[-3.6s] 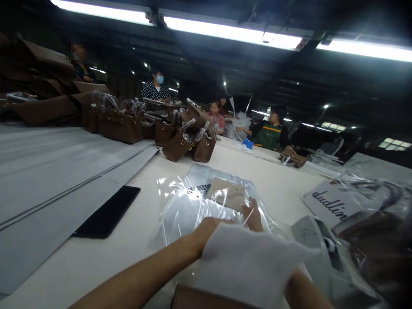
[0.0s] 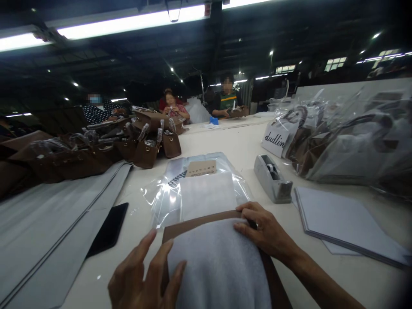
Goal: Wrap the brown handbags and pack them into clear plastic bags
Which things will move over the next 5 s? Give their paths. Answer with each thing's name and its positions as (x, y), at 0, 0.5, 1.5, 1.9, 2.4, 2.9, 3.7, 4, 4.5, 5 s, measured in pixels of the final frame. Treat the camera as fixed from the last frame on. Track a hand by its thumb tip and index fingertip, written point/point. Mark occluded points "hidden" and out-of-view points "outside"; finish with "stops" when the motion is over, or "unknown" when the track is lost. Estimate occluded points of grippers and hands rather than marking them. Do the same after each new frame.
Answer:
white foam wrapping sheet: (220, 268) (217, 258) (213, 267) (216, 261) (210, 248) (211, 253) (217, 277) (217, 280) (217, 279) (216, 287)
left hand: (186, 261)/(181, 242) (237, 259)/(239, 233) (230, 272)/(230, 271) (239, 272)/(240, 242) (238, 268)/(240, 242) (239, 265)/(241, 240) (238, 266)/(241, 248) (239, 268)/(245, 247) (239, 271)/(249, 256) (228, 288)/(231, 279)
right hand: (238, 225)/(247, 229) (232, 194)/(234, 182) (245, 257)/(228, 241) (257, 249)/(243, 241) (280, 171)/(282, 174) (286, 203)/(294, 206) (241, 244)/(244, 244) (247, 252)/(253, 239) (275, 284)/(271, 295) (209, 207)/(193, 209)

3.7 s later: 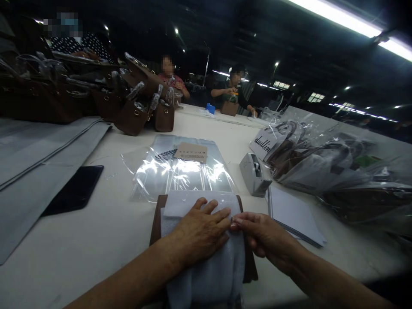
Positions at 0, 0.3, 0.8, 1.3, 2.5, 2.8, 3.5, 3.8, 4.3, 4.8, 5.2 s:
white foam wrapping sheet: (203, 245) (202, 247) (203, 247) (206, 248) (208, 250) (208, 242) (201, 235) (201, 234) (208, 240) (204, 245) (207, 247)
left hand: (228, 236)/(231, 222) (229, 237)/(235, 222) (230, 240)/(237, 230) (223, 251)/(224, 245) (163, 217)/(164, 217) (154, 219)/(162, 213) (162, 239)/(170, 228) (162, 239)/(170, 229) (160, 237)/(169, 231) (159, 243)/(160, 243) (161, 248)/(172, 234)
right hand: (235, 219)/(234, 220) (238, 226)/(240, 217) (261, 249)/(250, 258) (220, 182)/(197, 183) (183, 229)/(168, 224) (168, 253)/(161, 230) (269, 169)/(268, 173) (268, 171)/(268, 174) (261, 189)/(262, 189) (168, 230)/(171, 240) (186, 224)/(182, 225)

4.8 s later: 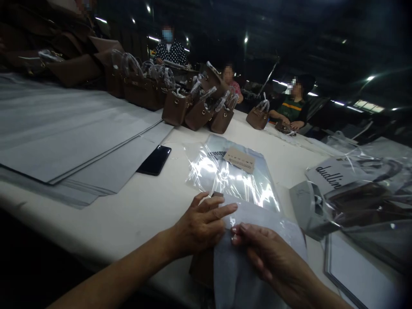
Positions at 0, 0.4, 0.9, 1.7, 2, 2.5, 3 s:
white foam wrapping sheet: (254, 253) (256, 257) (257, 238) stops
white paper card: (364, 275) (364, 275) (364, 275) (364, 275) (364, 275) (376, 273) (367, 276)
left hand: (224, 229)/(223, 230) (224, 234)/(234, 227) (219, 254)/(239, 249) (209, 178)/(208, 171) (216, 183)/(212, 171) (212, 168)/(212, 159) (195, 199)/(193, 189)
right hand: (240, 223)/(234, 233) (255, 225)/(243, 224) (271, 288)/(261, 245) (288, 213)/(282, 208) (258, 216)/(256, 204) (340, 274)/(346, 257) (339, 280)/(345, 260)

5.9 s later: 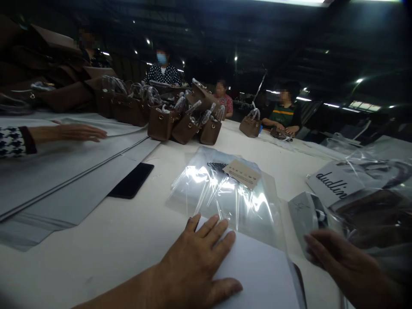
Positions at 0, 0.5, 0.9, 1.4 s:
white paper card: (248, 273) (242, 246) (230, 241) (230, 241)
left hand: (241, 290)/(237, 236) (215, 221)/(219, 207) (209, 190)/(210, 182) (213, 188)/(216, 182)
right hand: (299, 244)/(302, 246) (225, 221)/(231, 223) (231, 205)/(231, 200) (237, 190)/(237, 200)

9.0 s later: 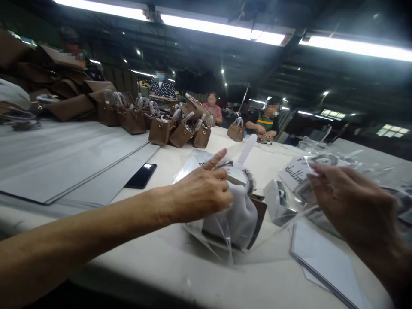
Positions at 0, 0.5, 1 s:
clear plastic bag: (248, 215) (236, 220) (228, 205)
left hand: (232, 206)/(224, 202) (256, 218)/(244, 221) (228, 209)/(214, 209)

